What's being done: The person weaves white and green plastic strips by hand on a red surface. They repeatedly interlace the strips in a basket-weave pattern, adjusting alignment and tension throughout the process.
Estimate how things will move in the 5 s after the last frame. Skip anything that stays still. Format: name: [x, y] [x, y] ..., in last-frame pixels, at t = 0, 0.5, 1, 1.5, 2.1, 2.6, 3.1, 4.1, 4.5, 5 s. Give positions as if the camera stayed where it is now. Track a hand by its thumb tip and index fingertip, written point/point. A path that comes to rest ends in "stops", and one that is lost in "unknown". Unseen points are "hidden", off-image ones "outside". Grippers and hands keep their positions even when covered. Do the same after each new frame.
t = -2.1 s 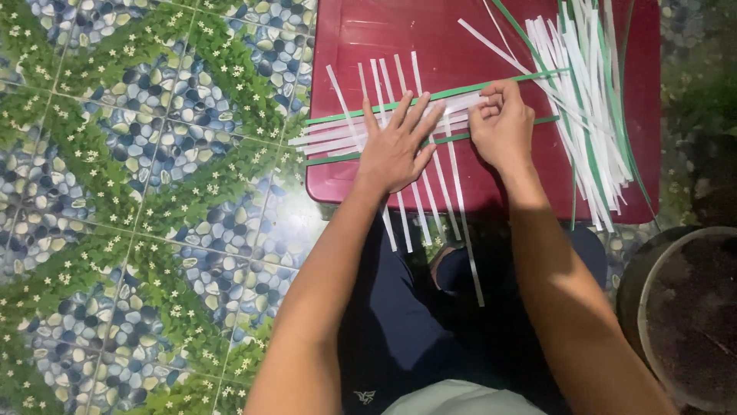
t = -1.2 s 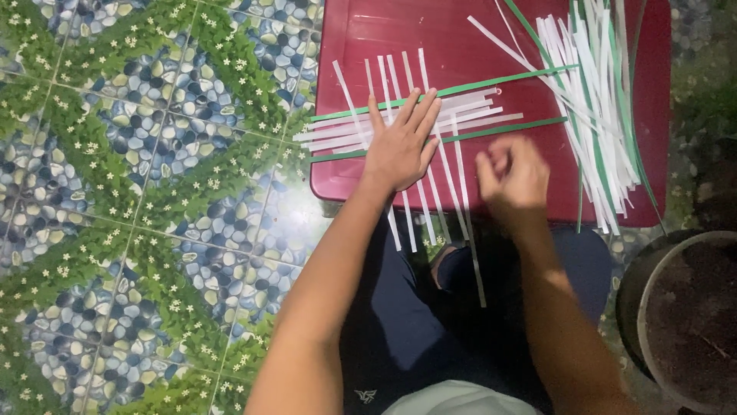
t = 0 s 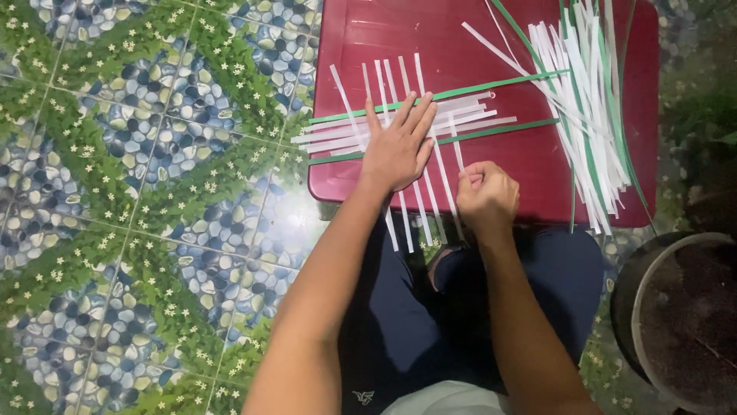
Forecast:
left hand: [433, 140]/[436, 105] [433, 141]/[436, 106] [434, 143]/[436, 106] [434, 144]/[436, 105] [437, 146]/[449, 115] stops
right hand: [463, 176]/[467, 176] [468, 173]/[470, 176] [481, 171]/[478, 172] [483, 165]/[478, 164] [466, 169]/[456, 163] [506, 103]/[512, 94] [494, 103]/[494, 97] [469, 75]/[471, 72] [456, 86]/[470, 71] [452, 80]/[456, 80]

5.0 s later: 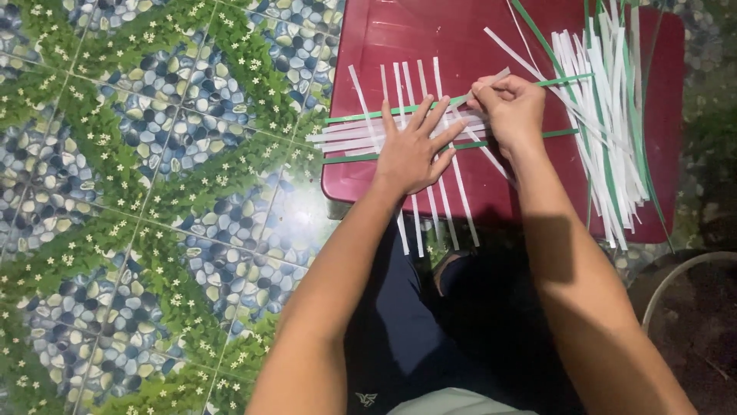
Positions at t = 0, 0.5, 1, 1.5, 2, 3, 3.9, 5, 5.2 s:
white plastic strip: [516, 188] [516, 188] [516, 188] [507, 199] [506, 197] [507, 194] [500, 191] [484, 193] [483, 194]
left hand: [457, 151]/[469, 118] [456, 150]/[468, 117] [454, 152]/[468, 124] [457, 150]/[467, 124] [456, 151]/[466, 125] [460, 154]/[466, 119] [460, 154]/[452, 105] stops
right hand: [472, 85]/[476, 86] [464, 82]/[464, 85] [499, 112]/[507, 96] [495, 183]/[502, 183] [493, 183]/[497, 185] [499, 179]/[500, 179] [469, 128]/[477, 117] [462, 124]/[491, 106] [468, 124]/[493, 109]

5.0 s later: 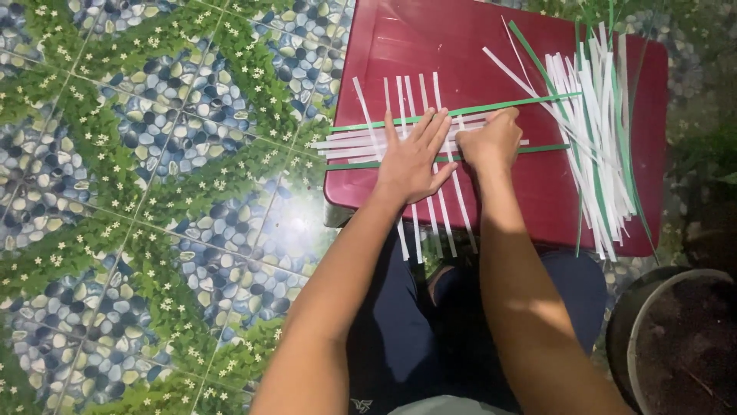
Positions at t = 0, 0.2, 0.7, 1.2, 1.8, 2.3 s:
right hand: [462, 137]/[491, 121] [468, 137]/[493, 123] [477, 169]/[485, 168] [487, 175]/[485, 180] [490, 167]/[491, 169] [488, 161]/[490, 164]

